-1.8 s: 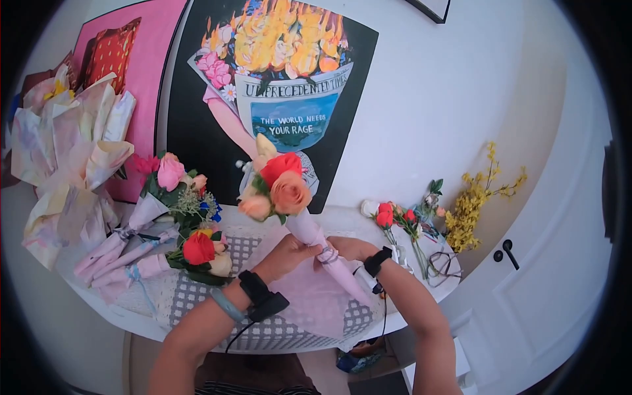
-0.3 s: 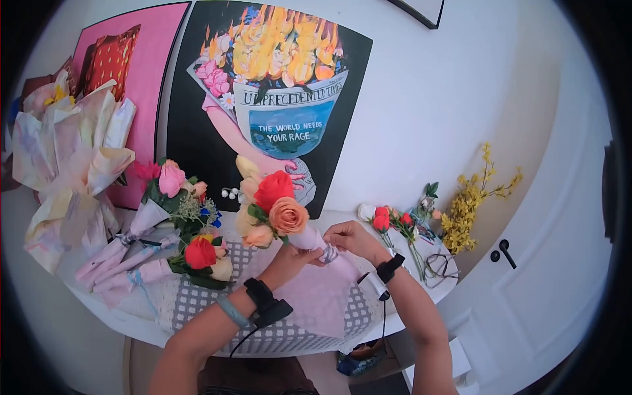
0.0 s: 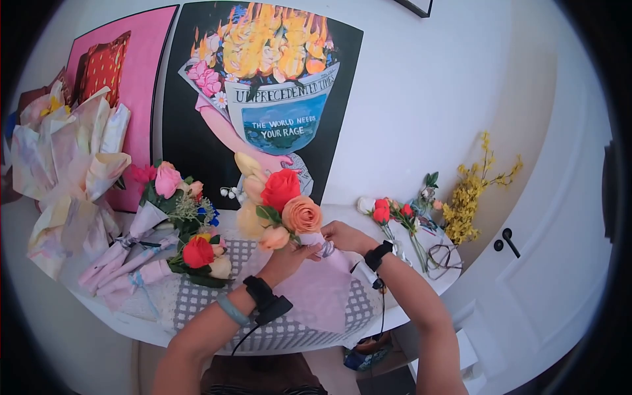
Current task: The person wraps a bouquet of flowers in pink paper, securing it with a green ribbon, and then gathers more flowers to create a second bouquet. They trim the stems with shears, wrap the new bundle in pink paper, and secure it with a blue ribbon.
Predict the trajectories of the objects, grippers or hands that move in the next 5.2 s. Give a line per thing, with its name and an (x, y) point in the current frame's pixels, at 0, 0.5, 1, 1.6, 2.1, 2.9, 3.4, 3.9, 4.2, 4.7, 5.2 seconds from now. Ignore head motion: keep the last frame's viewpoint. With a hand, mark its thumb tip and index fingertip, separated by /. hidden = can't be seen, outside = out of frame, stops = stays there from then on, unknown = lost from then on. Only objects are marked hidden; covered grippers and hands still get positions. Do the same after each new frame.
rose bouquet wrapped in pink paper: (299, 227) (285, 220) (283, 225) (280, 233) (282, 230) (280, 230) (278, 231) (285, 236) (290, 222) (281, 214) (269, 220)
thin grey ribbon: (325, 249) (313, 238) (304, 244) (304, 252) (304, 249) (299, 251) (301, 253) (309, 256) (318, 239) (312, 249) (308, 263)
left hand: (318, 245)/(319, 239) (308, 230)/(304, 241) (300, 244)/(292, 251) (299, 246)/(301, 245) (301, 246)/(300, 253) (298, 242)/(296, 250) (292, 244)/(290, 252) (288, 258)/(284, 266) (294, 248)/(296, 249) (301, 230)/(301, 218) (275, 229)/(280, 217)
right hand: (319, 239)/(317, 240) (307, 267)/(304, 257) (311, 242)/(310, 244) (309, 243)/(307, 243) (303, 239)/(303, 235) (302, 247)/(301, 244) (308, 243)/(306, 241) (319, 249)/(319, 242) (326, 246)/(329, 235) (313, 257)/(317, 251) (329, 283)/(331, 277)

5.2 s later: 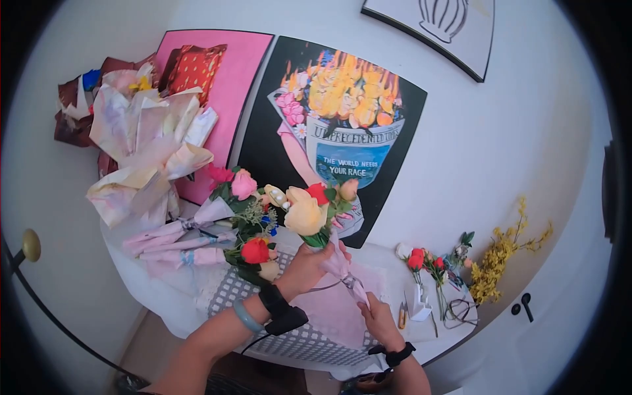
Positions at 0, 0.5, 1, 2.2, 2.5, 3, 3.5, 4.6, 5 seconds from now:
rose bouquet wrapped in pink paper: (326, 239) (331, 251) (338, 250) (273, 216) (238, 229) (242, 231) (243, 219) (248, 229) (248, 229)
left hand: (331, 245)/(337, 238) (330, 255)/(335, 240) (345, 271)/(351, 253) (255, 227)/(273, 206) (230, 245)/(237, 218) (221, 270)/(237, 239) (222, 260)/(242, 226) (318, 324)/(332, 307) (322, 324)/(335, 307)
right hand: (360, 304)/(362, 300) (374, 300)/(378, 290) (364, 279)/(363, 266) (354, 287)/(353, 281) (354, 286)/(352, 281) (354, 286)/(352, 280) (354, 286)/(352, 280) (448, 294)/(451, 290) (443, 298)/(442, 299)

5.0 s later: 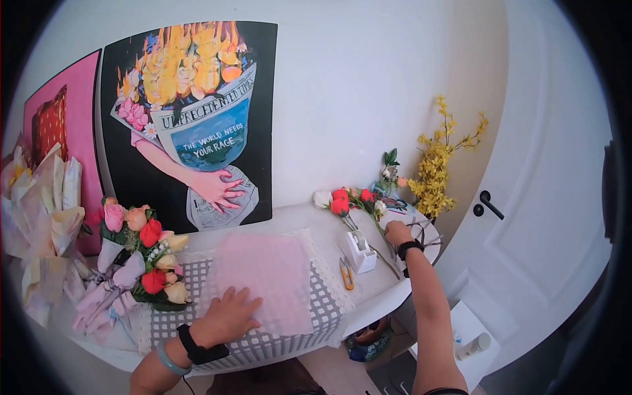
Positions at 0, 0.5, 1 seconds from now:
right hand: (389, 231)/(388, 232) (373, 240)/(384, 232) (384, 240)/(386, 232)

